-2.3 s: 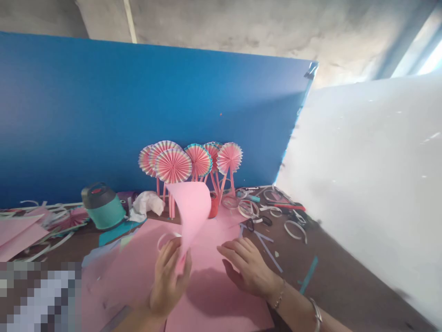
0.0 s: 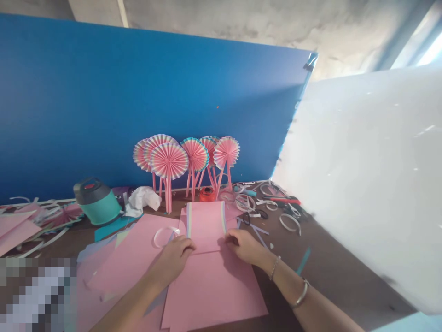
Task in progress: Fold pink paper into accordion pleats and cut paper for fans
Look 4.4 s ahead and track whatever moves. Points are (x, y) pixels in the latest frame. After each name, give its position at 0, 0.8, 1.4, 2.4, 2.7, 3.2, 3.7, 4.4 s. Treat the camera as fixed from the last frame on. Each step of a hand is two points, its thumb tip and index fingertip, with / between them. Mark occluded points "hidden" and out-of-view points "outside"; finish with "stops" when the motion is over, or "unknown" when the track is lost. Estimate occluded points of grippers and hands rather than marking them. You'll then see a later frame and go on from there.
pink paper sheet with striped edges: (206, 228) (206, 228) (206, 227) (185, 212) (198, 233) (204, 234) (203, 239) (203, 239)
left hand: (189, 248)/(195, 253) (186, 251)/(202, 249) (182, 255)/(189, 262) (185, 245)/(191, 238) (192, 250)/(203, 232) (198, 259)/(197, 269) (184, 258)/(186, 269) (181, 258)/(185, 263)
right hand: (232, 244)/(226, 246) (233, 245)/(225, 243) (229, 255)/(227, 257) (222, 253)/(212, 247) (213, 264)/(209, 255) (228, 260)/(224, 258) (224, 253)/(221, 254) (224, 252)/(222, 252)

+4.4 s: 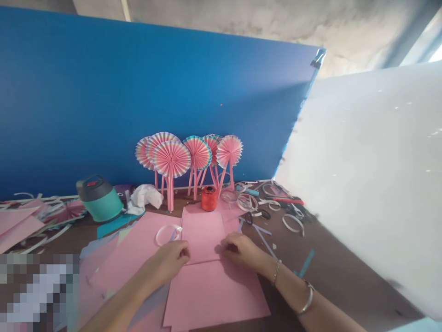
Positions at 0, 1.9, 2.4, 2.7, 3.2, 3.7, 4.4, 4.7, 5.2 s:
pink paper sheet with striped edges: (204, 238) (180, 241) (188, 275) (214, 262) (203, 232) stops
right hand: (226, 252)/(224, 252) (227, 267)/(215, 259) (223, 262)/(204, 250) (218, 260)/(207, 239) (221, 264)/(215, 246) (223, 249)/(222, 252) (226, 250)/(220, 252) (226, 247)/(223, 251) (226, 248)/(224, 251)

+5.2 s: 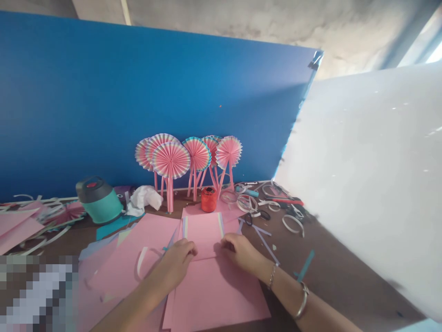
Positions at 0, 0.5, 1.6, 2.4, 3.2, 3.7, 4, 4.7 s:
pink paper sheet with striped edges: (204, 236) (205, 236) (198, 223) (204, 236) stops
right hand: (226, 250)/(223, 252) (223, 261)/(222, 262) (217, 259)/(206, 256) (228, 260)/(218, 260) (227, 248)/(224, 255) (227, 249)/(224, 251) (229, 248)/(222, 252) (231, 257)/(227, 260)

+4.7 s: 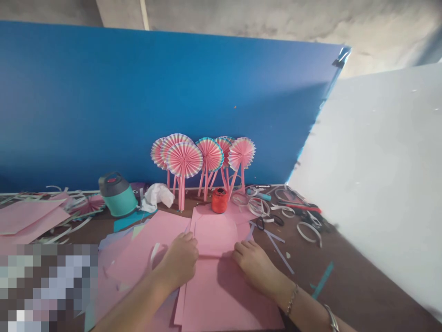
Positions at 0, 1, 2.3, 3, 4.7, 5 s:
pink paper sheet with striped edges: (215, 236) (198, 225) (217, 238) stops
left hand: (191, 258)/(192, 264) (202, 247)/(206, 241) (213, 267)/(215, 262) (206, 253)/(208, 256) (202, 253)/(220, 250) (196, 254)/(199, 263)
right hand: (241, 261)/(237, 263) (243, 251)/(233, 244) (235, 252)/(229, 255) (235, 249)/(234, 254) (239, 253)/(229, 252) (237, 261)/(232, 259)

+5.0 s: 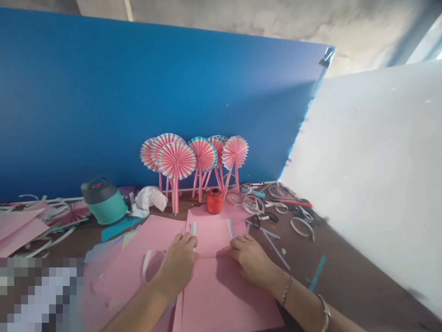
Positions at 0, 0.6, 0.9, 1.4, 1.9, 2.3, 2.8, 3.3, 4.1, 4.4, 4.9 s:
pink paper sheet with striped edges: (212, 238) (205, 234) (204, 225) (209, 234) (212, 237) (211, 236) (211, 236) (212, 236) (203, 235) (207, 230) (211, 242)
left hand: (192, 258)/(196, 268) (207, 249)/(208, 255) (197, 242)/(201, 247) (203, 259)/(211, 254) (197, 251)/(203, 254) (194, 248)/(199, 251) (194, 248)/(199, 251) (195, 257)/(215, 250) unknown
right hand: (235, 262)/(229, 261) (229, 256)/(220, 255) (226, 264)/(214, 257) (230, 260)/(225, 259) (236, 251)/(225, 250) (233, 246)/(229, 249) (231, 246)/(229, 251) (231, 253)/(221, 252) (229, 253)/(220, 254) (223, 267)/(211, 264) (228, 255)/(222, 256)

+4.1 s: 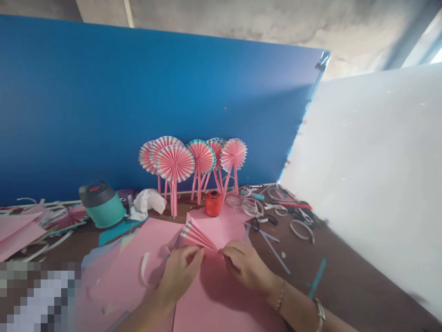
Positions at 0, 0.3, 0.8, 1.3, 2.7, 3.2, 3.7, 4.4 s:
pink paper sheet with striped edges: (202, 238) (206, 234) (210, 246) (210, 248) (211, 242) (211, 242) (211, 242) (204, 232)
right hand: (228, 257)/(218, 258) (222, 271)/(210, 268) (227, 259)/(221, 260) (235, 255)/(227, 256) (234, 246)/(234, 249) (233, 253)/(225, 252) (238, 257)/(225, 256) (222, 263)/(211, 256)

